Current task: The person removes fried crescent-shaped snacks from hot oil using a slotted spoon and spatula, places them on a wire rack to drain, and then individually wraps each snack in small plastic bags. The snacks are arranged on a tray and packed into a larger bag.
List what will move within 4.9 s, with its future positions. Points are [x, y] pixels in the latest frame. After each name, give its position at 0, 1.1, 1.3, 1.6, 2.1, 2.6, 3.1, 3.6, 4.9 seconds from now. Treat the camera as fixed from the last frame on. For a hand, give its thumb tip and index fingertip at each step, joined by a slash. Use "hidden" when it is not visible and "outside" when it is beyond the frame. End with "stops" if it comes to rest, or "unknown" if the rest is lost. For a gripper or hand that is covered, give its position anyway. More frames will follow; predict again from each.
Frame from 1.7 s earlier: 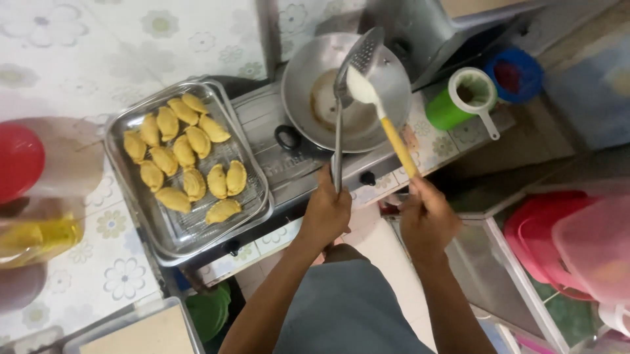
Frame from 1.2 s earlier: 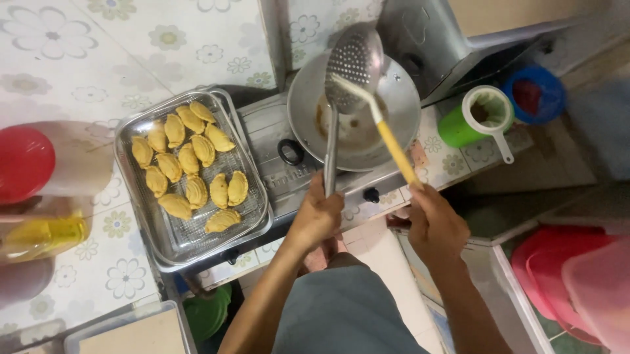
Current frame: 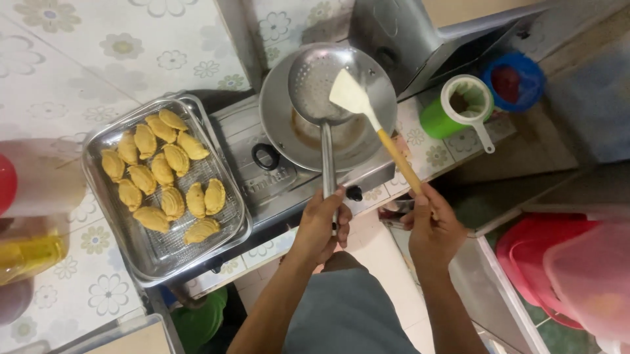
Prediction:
metal slotted spoon: [325, 110] [604, 50] [621, 33] [629, 18] [570, 35] [284, 219] stops
white spatula with wooden handle: [380, 131] [481, 106] [478, 107] [477, 108] [473, 110] [455, 127] stops
left hand: [338, 189]/[346, 193] [457, 151]/[452, 156] [460, 144]/[458, 153] [461, 143]/[458, 153] [444, 150]/[436, 158] [419, 178]/[404, 183] [280, 235]/[288, 233] [172, 307]/[182, 299] [173, 261]/[183, 254]
right hand: [423, 198]/[427, 186] [485, 157]/[483, 153] [470, 151]/[470, 150] [451, 153]/[461, 152] [444, 156]/[452, 157] [467, 160]/[496, 158] [225, 220]/[220, 220] [150, 241]/[123, 238] [201, 202]/[191, 188]

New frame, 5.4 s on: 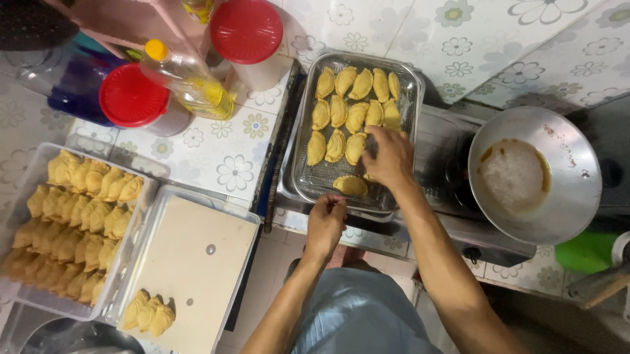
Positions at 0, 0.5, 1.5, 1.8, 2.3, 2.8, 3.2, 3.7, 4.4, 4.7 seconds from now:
fried crescent snack: hidden [373, 169] [376, 146] stops
fried crescent snack: [350, 185] [350, 185] [351, 180] [391, 153] [395, 152] [417, 158] stops
left hand: [341, 202]/[346, 203] [347, 202]/[351, 202] [344, 205]/[348, 203] [342, 207]/[347, 205] [347, 208]/[352, 207] [377, 219]/[381, 221] [434, 258]/[437, 263] [492, 280]/[489, 282] [364, 311]/[379, 319] outside
right hand: [361, 153]/[365, 128] [373, 177]/[376, 153] [348, 184]/[353, 172] [385, 142]/[406, 130] [394, 149]/[410, 144] [405, 215]/[412, 235] [478, 266]/[469, 296] [528, 288]/[511, 305] [392, 310]/[374, 317] outside

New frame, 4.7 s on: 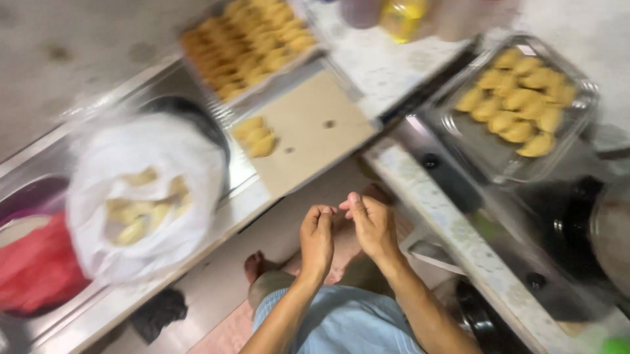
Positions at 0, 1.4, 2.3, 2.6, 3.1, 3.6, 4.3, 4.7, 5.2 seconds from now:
white plastic bag: [146, 197] [126, 281] [113, 271] [120, 270] [127, 264] stops
pale yellow crescent snack: hidden hidden [131, 276] [123, 276] [114, 284] [104, 285] [94, 291] [91, 292] [104, 285]
small clear plastic wrapper: hidden hidden [133, 275] [125, 275] [116, 284] [106, 285] [97, 291] [92, 291] [106, 286]
left hand: [326, 210]/[336, 214] [98, 301]/[99, 292] [112, 269]/[137, 272] [110, 275]/[122, 267] [110, 293]/[107, 271] [71, 299]/[84, 284] [75, 301]/[88, 297] [72, 310]/[87, 294] [94, 307]/[89, 284]
right hand: [356, 193]/[341, 206] [173, 257]/[172, 249] [131, 268]/[139, 264] [130, 264]/[132, 257] [122, 284]/[127, 267] [124, 291]/[124, 268] [104, 294]/[108, 270] [107, 277]/[114, 278] [122, 269]/[132, 264]

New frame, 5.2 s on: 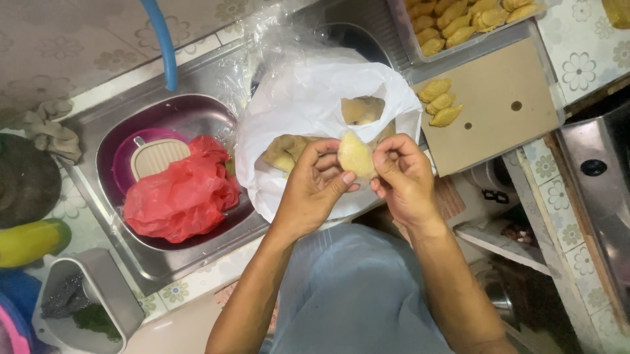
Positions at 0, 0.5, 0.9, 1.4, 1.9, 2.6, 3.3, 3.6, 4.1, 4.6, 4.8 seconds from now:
pale yellow crescent snack: [355, 155] [347, 157] [349, 155] [348, 158] [355, 169] [346, 171] [335, 172] [346, 170] [321, 178] [298, 167] [288, 137]
small clear plastic wrapper: [356, 157] [348, 157] [349, 154] [349, 157] [359, 164] [345, 166] [334, 164] [347, 155] [349, 151] [304, 13] [335, 15]
left hand: [353, 175]/[344, 144] [342, 168]/[330, 153] [339, 169]/[323, 155] [352, 175]/[328, 126] [355, 183]/[352, 147] [357, 181]/[353, 157] [353, 192]/[339, 181] [341, 189]/[346, 148] [331, 168]/[328, 150] [308, 158]/[306, 149] [303, 136]/[300, 118]
right hand: [380, 152]/[381, 151] [357, 181]/[371, 162] [371, 166]/[375, 168] [377, 167]/[379, 173] [388, 164]/[389, 166] [367, 158]/[366, 169] [343, 162]/[344, 165] [380, 138]/[377, 146] [392, 127]/[389, 134] [336, 27]/[337, 2] [356, 50]/[355, 52]

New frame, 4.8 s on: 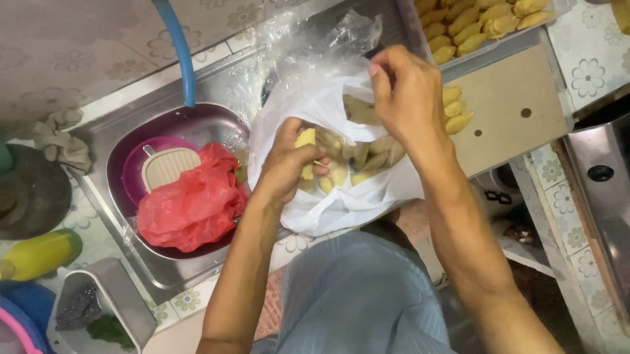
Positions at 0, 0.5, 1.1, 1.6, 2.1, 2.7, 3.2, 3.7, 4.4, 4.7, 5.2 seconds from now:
white plastic bag: [335, 149] [342, 147] [345, 145] [348, 141] stops
pale yellow crescent snack: [306, 152] [334, 164] [336, 178] [338, 191] [336, 202] [337, 207] [334, 205] [336, 213] [340, 212] [332, 208] [336, 212]
pale yellow crescent snack in clear wrapper: hidden [361, 176] [363, 182] [363, 176] [369, 191] [371, 192] [368, 189] [378, 200] [380, 203] [377, 202] [390, 199]
left hand: [322, 151]/[317, 133] [348, 167]/[341, 156] [347, 239]/[348, 231] [363, 200]/[354, 165] [366, 196]/[368, 167] [365, 203]/[365, 185] [360, 200]/[358, 188] [357, 202]/[356, 203] [361, 197]/[363, 200] [354, 198]/[356, 204] [362, 200]/[359, 187]
right hand: [378, 68]/[376, 69] [376, 172]/[374, 166] [374, 188]/[369, 183] [387, 174]/[387, 175] [380, 210]/[389, 193] [378, 210]/[389, 197] [378, 199]/[387, 195] [379, 210]/[388, 183] [385, 199]/[382, 174] [388, 194]/[383, 171] [389, 204]/[413, 183]

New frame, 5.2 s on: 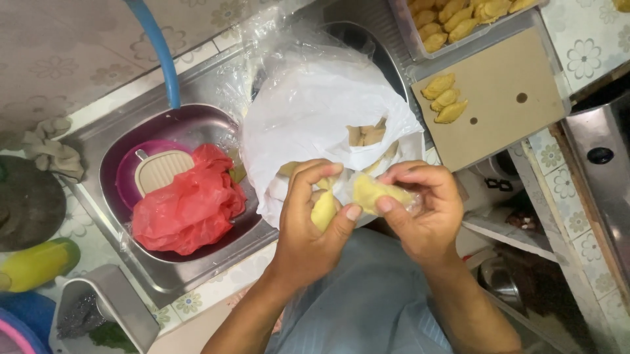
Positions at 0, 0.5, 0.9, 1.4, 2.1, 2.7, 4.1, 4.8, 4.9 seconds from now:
pale yellow crescent snack: [324, 210] [331, 213] [330, 213] [332, 216] [330, 206] [336, 241] [330, 224] [339, 234] [341, 236]
pale yellow crescent snack in clear wrapper: [379, 195] [378, 196] [375, 192] [376, 187] [371, 176] [377, 201] [363, 205] [370, 214] [371, 214]
left hand: [350, 198]/[346, 184] [349, 191]/[357, 172] [353, 194]/[353, 173] [348, 192]/[351, 179] [371, 193]/[359, 171] [359, 199]/[378, 201] [360, 210]/[353, 187] [361, 222]/[361, 193] [355, 221]/[357, 194]
right hand: [379, 199]/[402, 177] [372, 207]/[413, 202] [389, 219]/[433, 185] [423, 191]/[414, 191] [394, 196]/[393, 198] [409, 209]/[422, 198] [425, 209]/[406, 184] [419, 203]/[418, 204] [418, 203]/[416, 203]

